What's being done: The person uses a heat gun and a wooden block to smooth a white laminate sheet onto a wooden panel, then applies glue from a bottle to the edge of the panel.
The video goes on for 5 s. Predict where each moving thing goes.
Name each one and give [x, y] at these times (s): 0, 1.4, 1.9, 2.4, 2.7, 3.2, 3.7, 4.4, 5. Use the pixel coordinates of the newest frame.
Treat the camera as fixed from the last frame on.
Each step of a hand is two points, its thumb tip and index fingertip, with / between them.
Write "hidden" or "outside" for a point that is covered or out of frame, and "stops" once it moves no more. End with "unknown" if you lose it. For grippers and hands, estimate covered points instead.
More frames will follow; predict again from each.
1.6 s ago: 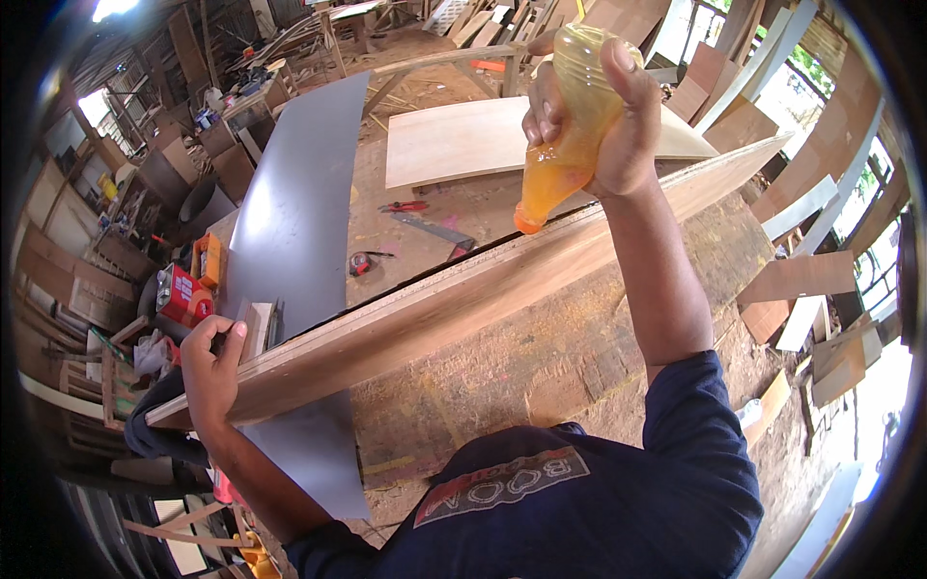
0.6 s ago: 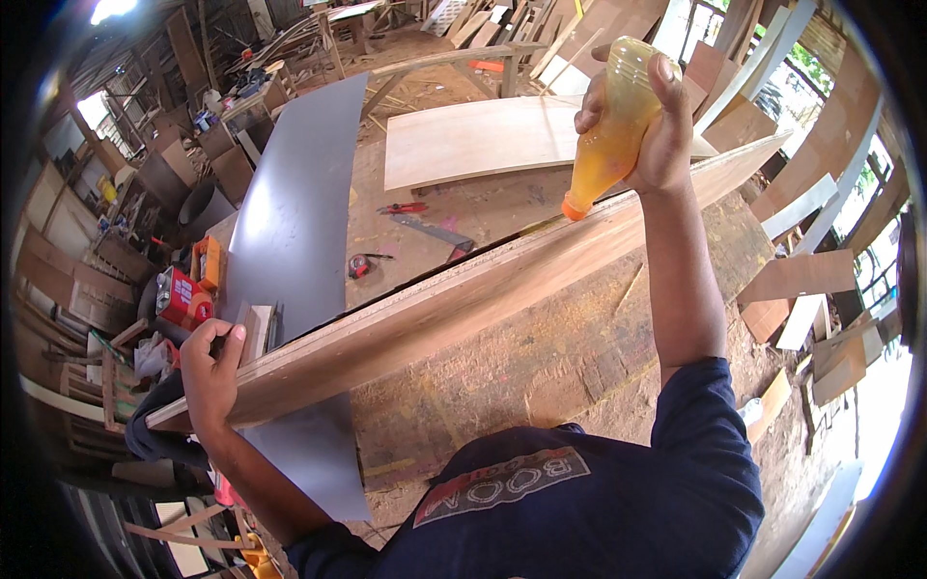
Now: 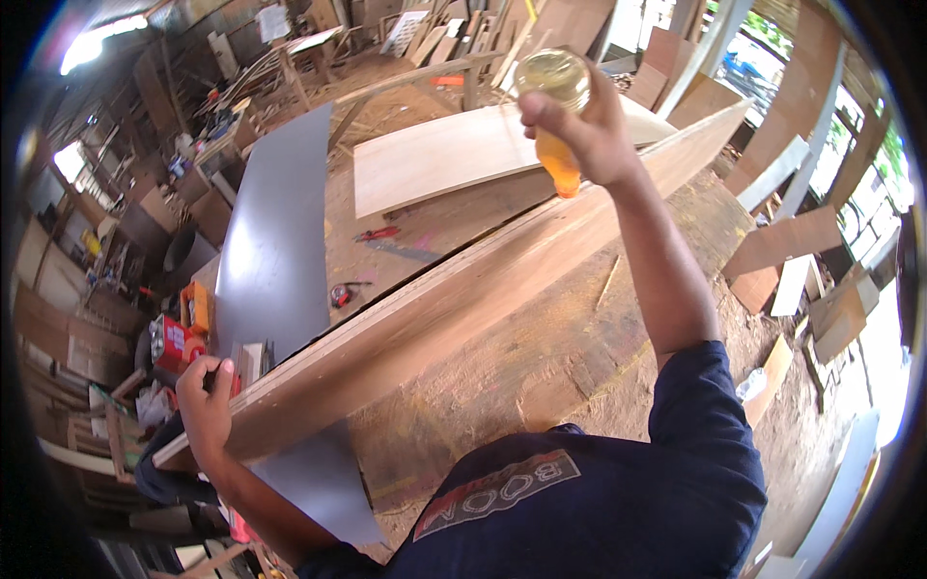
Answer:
yellow glue bottle with orange cap: [556, 123] [668, 292] [682, 287] [703, 264] [703, 264] [703, 264] [703, 264] [677, 268] [757, 164]
long plywood panel with white laminate face: [456, 307] [572, 234] [581, 239] [588, 244] [609, 209] [601, 211] [657, 174] [650, 160] [699, 144]
left hand: [224, 361]/[221, 375] [193, 398]/[187, 390] unknown
right hand: [516, 102]/[529, 61] [656, 296]/[659, 279] [678, 302]/[667, 292] [664, 190]/[685, 167] [643, 163]/[647, 131] [622, 147]/[628, 116] [729, 250]/[726, 227] [684, 269]/[680, 256] [758, 160]/[756, 154]

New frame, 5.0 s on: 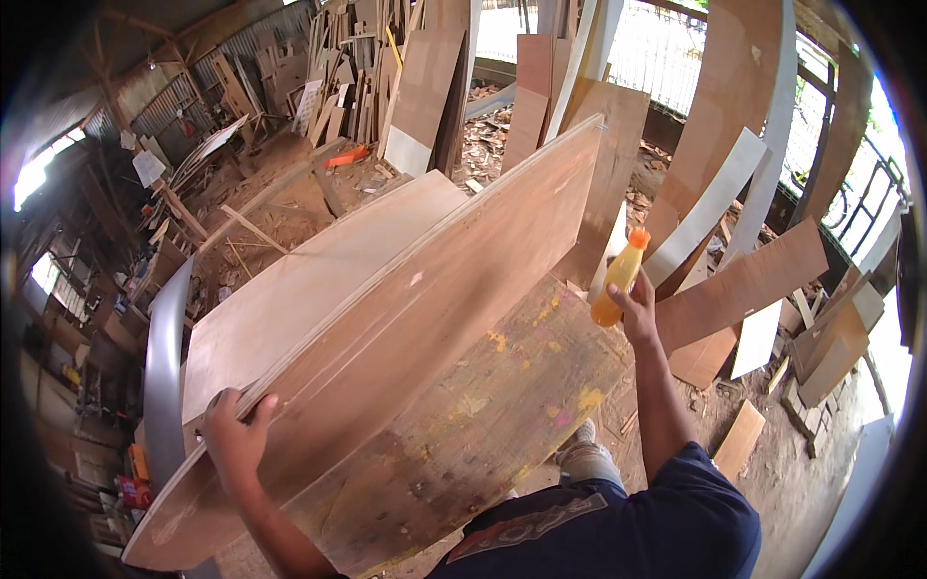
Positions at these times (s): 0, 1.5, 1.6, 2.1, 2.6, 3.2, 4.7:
yellow glue bottle with orange cap: [618, 281] [701, 228] [704, 231] [725, 184] [685, 111] [661, 112] [625, 125]
long plywood panel with white laminate face: [406, 340] [557, 323] [573, 305] [601, 292] [596, 304] [598, 285] [617, 292]
left hand: [269, 401]/[242, 407] [477, 372]/[443, 385] [551, 310]/[519, 320] [614, 260]/[586, 286] [619, 264]/[588, 286] [639, 270]/[604, 286] [644, 306]/[596, 330]
right hand: [609, 286]/[617, 259] [714, 235]/[687, 207] [717, 235]/[689, 204] [745, 192]/[706, 174] [697, 117]/[673, 109] [692, 119]/[662, 104] [664, 119]/[646, 122]

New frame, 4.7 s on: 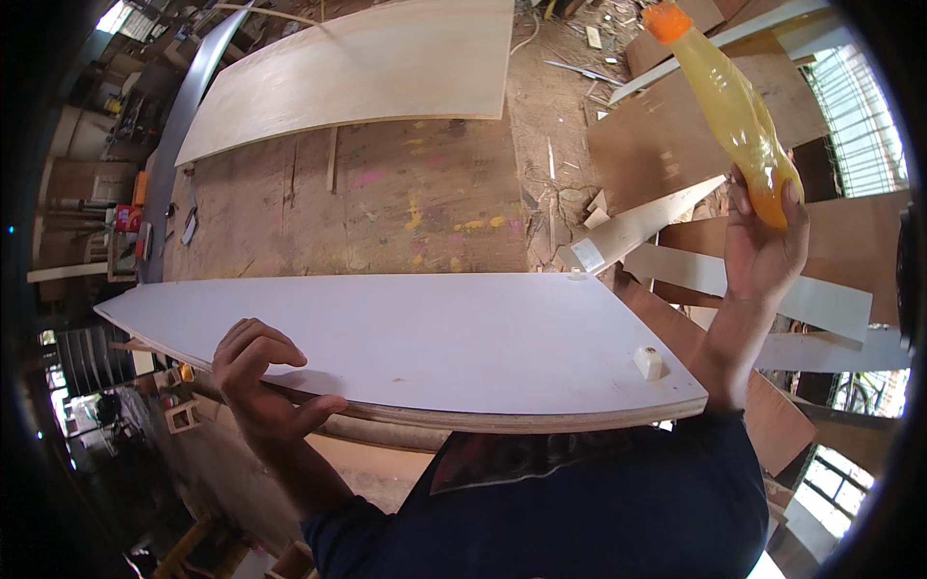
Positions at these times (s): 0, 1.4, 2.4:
yellow glue bottle with orange cap: [731, 119] [607, 173] [601, 168]
long plywood panel with white laminate face: [384, 340] [262, 321] [265, 309]
left hand: [353, 396]/[289, 365] [391, 299]/[332, 278] [391, 270]/[346, 262]
right hand: [797, 187]/[771, 153] [752, 118]/[678, 81] [732, 87]/[671, 59]

